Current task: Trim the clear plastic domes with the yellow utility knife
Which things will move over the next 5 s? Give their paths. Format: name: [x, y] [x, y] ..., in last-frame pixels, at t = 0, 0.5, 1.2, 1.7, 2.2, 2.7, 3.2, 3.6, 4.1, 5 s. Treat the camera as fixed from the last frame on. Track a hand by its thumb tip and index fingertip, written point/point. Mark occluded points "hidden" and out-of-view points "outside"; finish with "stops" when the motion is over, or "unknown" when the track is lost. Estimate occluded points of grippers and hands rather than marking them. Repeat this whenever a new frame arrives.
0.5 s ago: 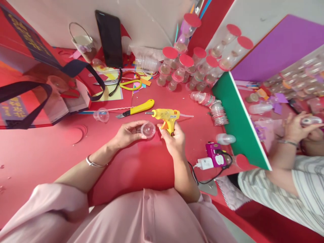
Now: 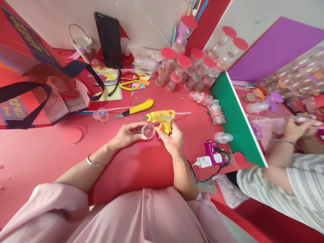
yellow hot glue gun: [164, 118] [166, 116] [174, 114] [179, 113] [182, 112] [183, 112] [182, 112] [180, 111] [180, 111] [187, 111]
clear plastic dome: [148, 132] [148, 131] [147, 127] [146, 126] [146, 126] [146, 126] [146, 127] [138, 121] [163, 131] [155, 114]
left hand: [147, 138]/[148, 125] [147, 138]/[148, 125] [146, 135]/[147, 121] [145, 133]/[146, 120] [146, 133]/[146, 120] [145, 133]/[146, 120] [147, 134]/[146, 122] [137, 128]/[140, 115] [172, 122]/[171, 122] [159, 114]/[157, 106]

